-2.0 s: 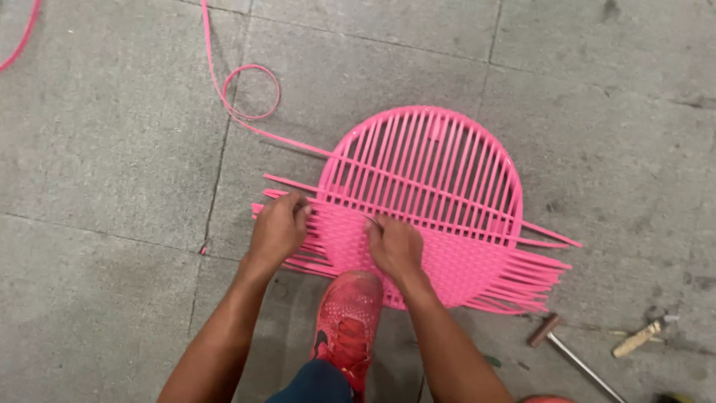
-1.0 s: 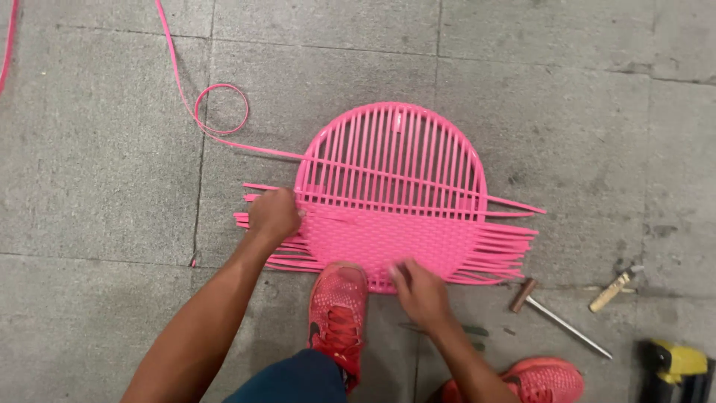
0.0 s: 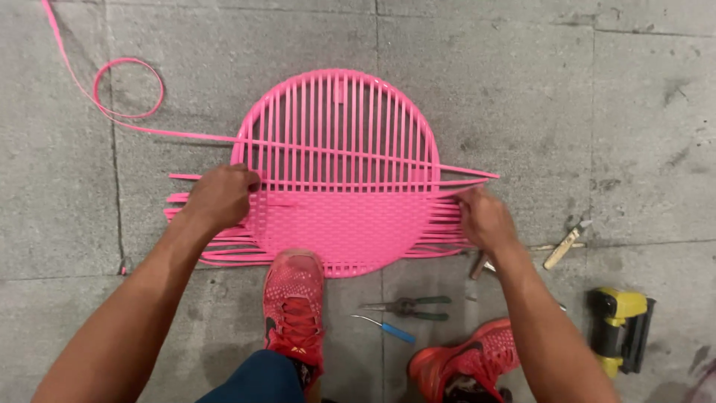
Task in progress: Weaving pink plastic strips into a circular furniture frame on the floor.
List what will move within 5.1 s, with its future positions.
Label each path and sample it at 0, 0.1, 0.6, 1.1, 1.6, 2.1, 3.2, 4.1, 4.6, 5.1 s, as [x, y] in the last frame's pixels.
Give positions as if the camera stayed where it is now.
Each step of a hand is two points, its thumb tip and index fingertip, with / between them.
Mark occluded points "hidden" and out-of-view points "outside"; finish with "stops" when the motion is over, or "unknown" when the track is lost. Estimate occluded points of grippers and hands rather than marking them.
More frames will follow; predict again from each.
left hand: [240, 193]/[254, 190] [242, 194]/[254, 191] [245, 191]/[255, 188] [246, 189]/[256, 186] [248, 188]/[260, 182] [250, 187]/[263, 179] [401, 199]/[411, 194] [398, 212]/[417, 196] [401, 212]/[419, 196] [402, 206]/[421, 200]
right hand: [462, 206]/[456, 197] [463, 202]/[456, 193] [443, 214]/[437, 212] [430, 200]/[435, 199] [425, 193]/[436, 197] [436, 195]/[440, 192] [432, 205]/[438, 208] [417, 208]/[427, 205] [432, 205]/[441, 208] [426, 205]/[434, 206]

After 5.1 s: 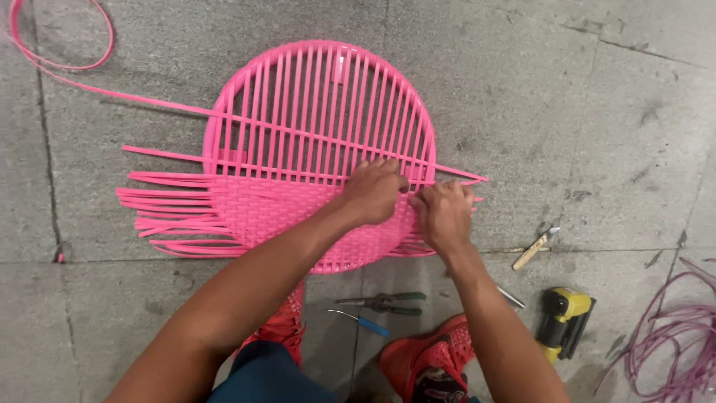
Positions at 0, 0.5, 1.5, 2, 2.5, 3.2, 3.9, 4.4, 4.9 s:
long pink plastic strip: [112, 94] [112, 94] [112, 94] [112, 94] [112, 94] [112, 94] [112, 94] [112, 94] [37, 103]
blue-handled hook tool: [361, 321] [361, 321] [361, 321] [361, 321] [361, 321] [361, 321] [353, 315] [342, 301] [317, 156]
left hand: [383, 197]/[403, 192] [381, 196]/[401, 190] [381, 199]/[394, 190] [390, 201]/[390, 193] [382, 191]/[392, 177] [374, 187]/[380, 181] [315, 237]/[318, 229] [203, 207]/[199, 203] [198, 121]/[194, 118]
right hand: [409, 199]/[416, 200] [418, 204]/[423, 199] [455, 205]/[459, 205] [423, 195]/[424, 200] [426, 197]/[421, 195] [412, 189]/[420, 194] [358, 324]/[364, 306] [343, 294]/[332, 277] [285, 149]/[294, 144]

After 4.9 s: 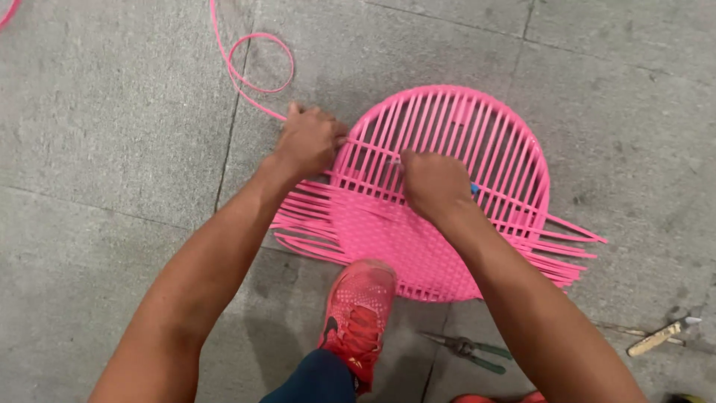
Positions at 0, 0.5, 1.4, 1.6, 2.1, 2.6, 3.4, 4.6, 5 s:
long pink plastic strip: [266, 111] [263, 130] [250, 151] [250, 143] [249, 155] [254, 140] [259, 137] [242, 129] [209, 111]
blue-handled hook tool: [442, 177] [415, 162] [444, 175] [441, 195] [485, 189] [510, 196] [560, 197] [481, 343] [418, 320]
green-handled pliers: [463, 347] [463, 347] [463, 347] [463, 347] [463, 347] [463, 347] [463, 347] [463, 347] [447, 333]
left hand: [346, 139]/[342, 136] [347, 155]/[358, 150] [356, 178]/[383, 176] [364, 182]/[382, 182] [391, 200]/[407, 190] [386, 203]/[409, 202] [451, 209]/[470, 197] [409, 236]/[429, 221] [265, 144]/[268, 135]
right hand: [407, 171]/[415, 168] [388, 165]/[388, 164] [418, 179]/[422, 181] [414, 189]/[419, 195] [454, 184]/[457, 183] [467, 193]/[469, 198] [520, 192]/[526, 194] [454, 346]/[449, 314] [447, 348]/[443, 313]

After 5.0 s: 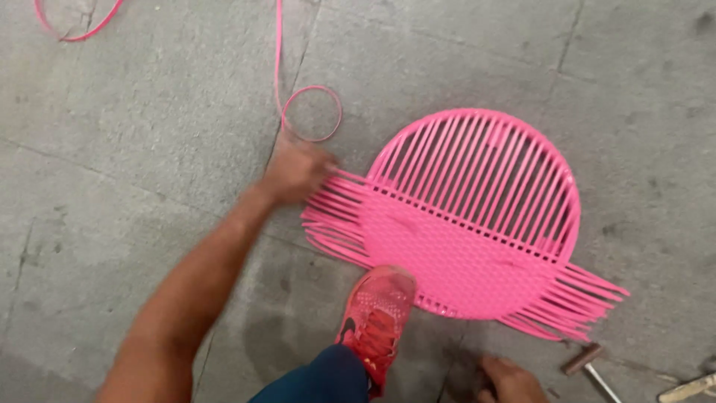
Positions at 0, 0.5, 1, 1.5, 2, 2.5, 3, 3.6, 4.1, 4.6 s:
long pink plastic strip: [284, 137] [258, 145] [224, 202] [157, 143] [341, 83] [345, 84] [359, 87] [359, 89] [357, 101] [358, 119]
blue-handled hook tool: [452, 351] [354, 296] [414, 303] [453, 311] [420, 180] [419, 170] [395, 168] [420, 162] [433, 166] [470, 186]
green-handled pliers: [481, 372] [336, 245] [400, 291] [476, 385] stops
left hand: [325, 168]/[328, 160] [294, 185]/[289, 195] [163, 178]/[181, 186] [305, 154]/[328, 149] [351, 157]/[347, 154] [361, 157]/[351, 153] [361, 159]/[352, 153] [327, 147]/[323, 145] [317, 151]/[314, 146] [338, 155]/[338, 151]
right hand: [480, 390]/[478, 352] [328, 269]/[326, 256] [391, 302]/[402, 291] [440, 305]/[439, 295] [392, 178]/[399, 179] [393, 174]/[399, 174] [389, 177]/[386, 176] [406, 167]/[412, 167] [410, 174]/[433, 169] [441, 191]/[475, 179]

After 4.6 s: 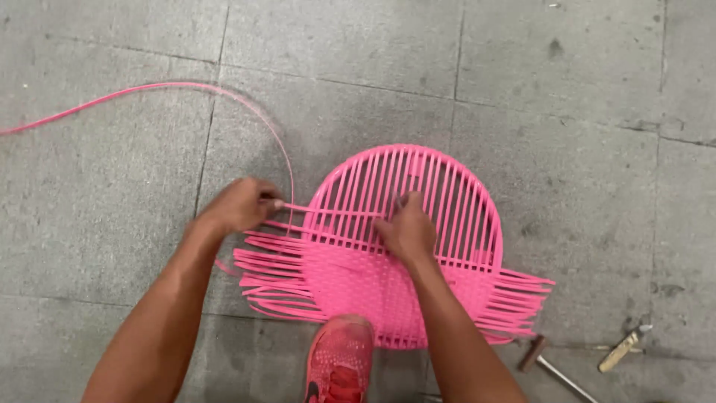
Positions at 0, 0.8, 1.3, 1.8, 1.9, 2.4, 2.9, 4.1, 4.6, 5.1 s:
long pink plastic strip: [286, 162] [298, 196] [300, 195] [308, 193] [306, 197] [300, 194] [305, 192] hidden [263, 193] [261, 196]
blue-handled hook tool: [403, 207] [466, 219] [493, 224] [509, 228] [509, 230] [539, 246] [536, 238] [593, 286] [550, 254] [555, 254]
left hand: [273, 199]/[272, 195] [287, 196]/[284, 193] [290, 197]/[283, 197] [294, 194]/[285, 188] [293, 191]/[284, 186] [290, 190]/[282, 185] [287, 191]/[281, 188] unknown
right hand: [379, 216]/[406, 200] [436, 227]/[465, 213] [462, 227]/[492, 218] [496, 224]/[499, 222] [496, 224]/[495, 220] [504, 231]/[501, 219] [497, 236]/[497, 237] [579, 283]/[576, 270] [529, 259]/[536, 254] [540, 257]/[543, 254]

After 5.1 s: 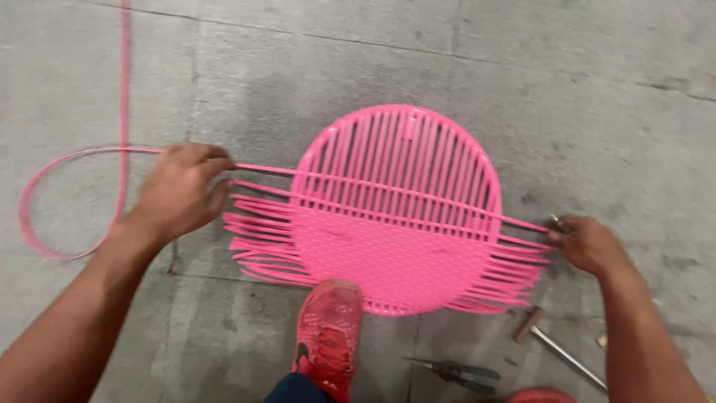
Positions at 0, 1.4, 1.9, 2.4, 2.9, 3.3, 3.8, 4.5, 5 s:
long pink plastic strip: [246, 167] [171, 176] [180, 157] [194, 160] [208, 153] [211, 155] [210, 156] [214, 164] [133, 155]
blue-handled hook tool: [564, 227] [420, 197] [442, 194] [492, 198] [501, 208] [499, 201] [495, 212] [553, 230] [468, 344]
green-handled pliers: [451, 371] [451, 371] [451, 371] [451, 371] [451, 371] [451, 371] [451, 371] [451, 371] [426, 347]
left hand: [230, 183]/[229, 165] [335, 202]/[344, 196] [346, 195]/[364, 194] [372, 207]/[379, 201] [410, 241]/[424, 197] [398, 235]/[420, 200] [402, 242]/[416, 201] [271, 169]/[272, 164] [233, 171]/[231, 169]
right hand: [547, 231]/[551, 227] [390, 193]/[394, 195] [410, 197]/[415, 199] [457, 192]/[461, 196] [457, 208]/[466, 210] [482, 205]/[480, 198] [491, 219]/[473, 213] [537, 232]/[529, 225] [439, 366]/[432, 333]

